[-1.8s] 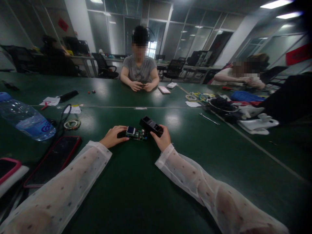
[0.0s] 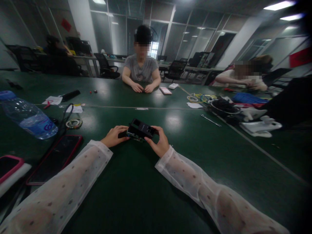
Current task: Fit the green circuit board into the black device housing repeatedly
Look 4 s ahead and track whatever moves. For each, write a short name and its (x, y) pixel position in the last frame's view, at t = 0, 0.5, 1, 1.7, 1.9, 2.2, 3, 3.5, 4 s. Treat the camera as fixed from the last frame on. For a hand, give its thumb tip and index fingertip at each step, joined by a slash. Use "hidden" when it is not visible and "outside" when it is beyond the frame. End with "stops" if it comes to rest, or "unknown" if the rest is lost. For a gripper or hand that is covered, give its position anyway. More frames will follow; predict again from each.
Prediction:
black device housing: (142, 129) (141, 133) (139, 135) (138, 137) (139, 136) stops
right hand: (146, 138)/(151, 127) (144, 141)/(147, 129) (143, 143)/(145, 132) (144, 144)/(145, 132) (144, 144)/(145, 133) (144, 144)/(146, 132) (144, 144)/(147, 133) (144, 144)/(147, 133) (144, 142)/(147, 132)

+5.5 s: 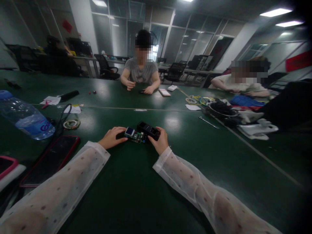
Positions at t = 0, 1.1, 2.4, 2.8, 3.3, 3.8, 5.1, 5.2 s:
black device housing: (149, 131) (139, 132) (136, 137) (136, 137) (136, 138) stops
right hand: (150, 136)/(155, 127) (143, 141)/(147, 129) (141, 146)/(142, 134) stops

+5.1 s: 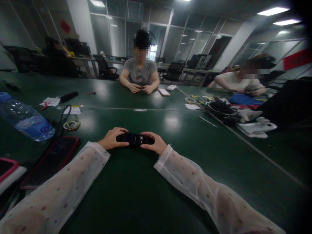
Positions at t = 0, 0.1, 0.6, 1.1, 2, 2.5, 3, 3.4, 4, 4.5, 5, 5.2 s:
black device housing: (137, 139) (137, 139) (137, 138) (137, 138) (137, 136) (138, 136) (145, 128) (151, 128) (149, 129) (143, 128) (139, 133) (139, 135)
right hand: (141, 147)/(141, 134) (141, 147)/(141, 134) (141, 146)/(142, 134) (141, 145)/(142, 134) (140, 144)/(144, 129) (142, 144)/(143, 133) (147, 135)/(152, 127) (151, 133)/(157, 128) (150, 136)/(155, 128) (147, 137)/(153, 126) (142, 142)/(145, 130) (142, 143)/(144, 131)

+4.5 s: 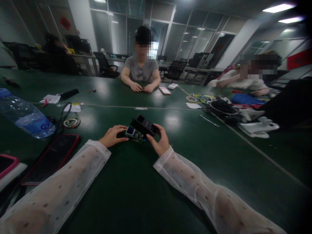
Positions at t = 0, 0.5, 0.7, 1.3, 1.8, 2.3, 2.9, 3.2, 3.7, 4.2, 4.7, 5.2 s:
black device housing: (144, 126) (140, 131) (140, 133) (137, 137) stops
right hand: (148, 135)/(154, 125) (143, 140)/(146, 128) (142, 141)/(145, 130) (142, 144)/(143, 133) stops

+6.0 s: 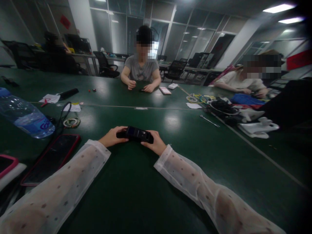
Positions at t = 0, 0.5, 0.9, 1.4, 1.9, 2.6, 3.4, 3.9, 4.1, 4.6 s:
black device housing: (138, 135) (139, 134) (141, 133) (153, 126) (152, 128) (152, 128) (152, 128) (150, 125) (144, 127) (141, 132)
right hand: (142, 144)/(144, 133) (142, 144)/(144, 130) (142, 141)/(145, 130) (153, 131)/(160, 125) (151, 134)/(159, 125) (152, 132)/(160, 125) (152, 134)/(158, 127) (151, 132)/(158, 124) (147, 135)/(153, 126) (143, 139)/(146, 129)

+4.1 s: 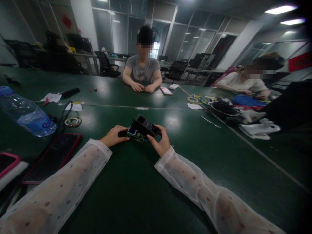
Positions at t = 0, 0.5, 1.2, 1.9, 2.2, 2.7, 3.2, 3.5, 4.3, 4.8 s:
black device housing: (146, 127) (142, 132) (139, 135) (139, 135) (139, 136) (139, 136) (139, 136) (139, 136) (140, 134) (142, 133)
right hand: (148, 135)/(154, 126) (144, 139)/(148, 129) (143, 144)/(145, 133) (142, 144)/(143, 132) (142, 143)/(142, 132) (143, 144)/(143, 133) (143, 144)/(143, 132) (143, 144)/(143, 132) (143, 141)/(144, 132) (144, 141)/(147, 132)

